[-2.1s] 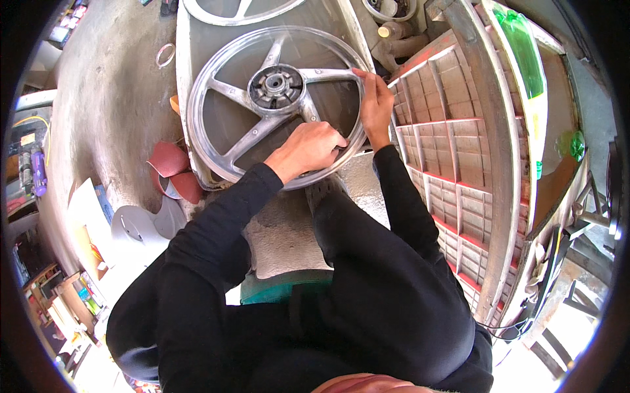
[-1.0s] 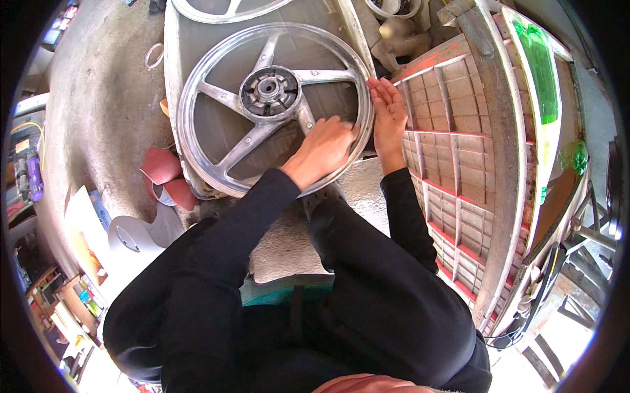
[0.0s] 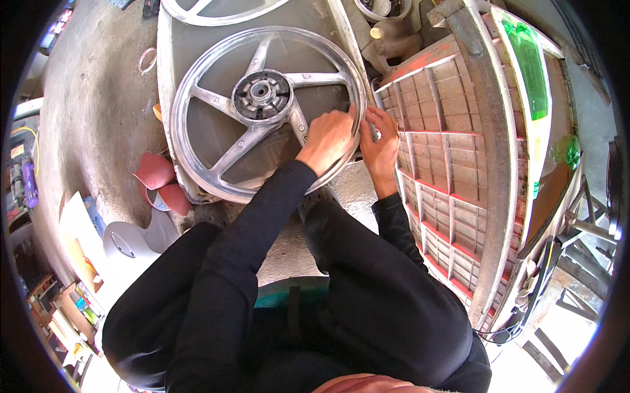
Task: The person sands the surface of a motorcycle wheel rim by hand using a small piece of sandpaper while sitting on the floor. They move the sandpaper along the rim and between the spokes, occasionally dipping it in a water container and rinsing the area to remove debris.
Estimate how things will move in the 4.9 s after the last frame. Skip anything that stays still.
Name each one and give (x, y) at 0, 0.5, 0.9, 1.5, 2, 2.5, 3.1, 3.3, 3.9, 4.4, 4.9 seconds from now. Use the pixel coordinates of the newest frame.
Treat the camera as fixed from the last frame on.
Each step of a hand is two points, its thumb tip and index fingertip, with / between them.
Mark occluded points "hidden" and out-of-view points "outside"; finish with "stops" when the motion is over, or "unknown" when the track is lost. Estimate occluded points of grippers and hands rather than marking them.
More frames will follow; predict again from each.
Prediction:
small dark piece of sandpaper: (351, 110) (349, 97) (352, 107) (344, 86) (349, 99) (342, 98) (347, 140) (343, 88) (346, 107) (351, 116) (357, 118)
left hand: (351, 120)/(351, 105) (354, 111)/(357, 98) (352, 118)/(356, 107) (348, 101)/(347, 97) (349, 116)/(347, 111) (350, 121)/(344, 117) (348, 143)/(348, 137) (344, 101)/(340, 98) (346, 117)/(345, 114) (347, 127)/(354, 120) (356, 119)/(360, 108)

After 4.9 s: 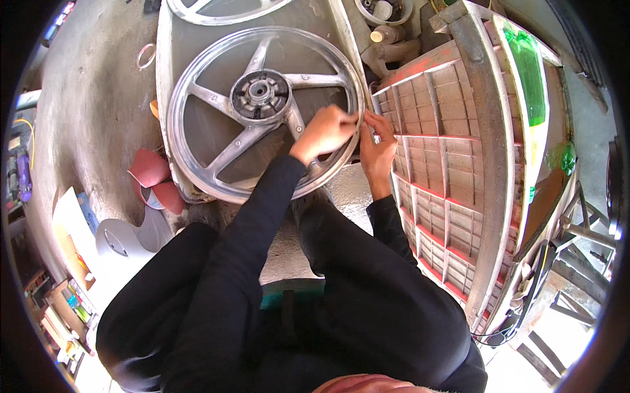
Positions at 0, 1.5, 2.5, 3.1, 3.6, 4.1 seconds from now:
small dark piece of sandpaper: (352, 120) (344, 90) (347, 106) (340, 133) (335, 108) (322, 125)
left hand: (352, 121)/(355, 111) (349, 93)/(349, 84) (348, 111)/(350, 103) (340, 134)/(347, 120) (266, 119)/(256, 94) (184, 131)/(165, 128)
right hand: (364, 122)/(363, 113) (358, 119)/(359, 110) (359, 121)/(359, 113) (361, 119)/(362, 110) (327, 112)/(329, 101) (314, 122)/(317, 115)

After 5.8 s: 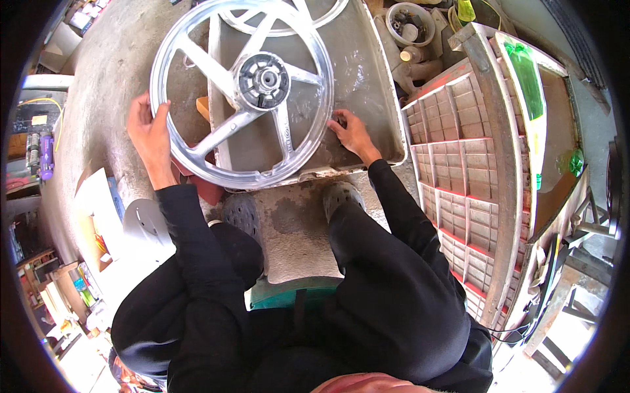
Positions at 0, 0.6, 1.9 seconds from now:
small dark piece of sandpaper: (339, 121) (342, 123) (368, 135)
left hand: (166, 104)/(160, 99) (176, 123)/(172, 121) (306, 137)/(305, 135)
right hand: (330, 123)/(337, 113) (332, 121)/(334, 121) (359, 118)/(354, 120)

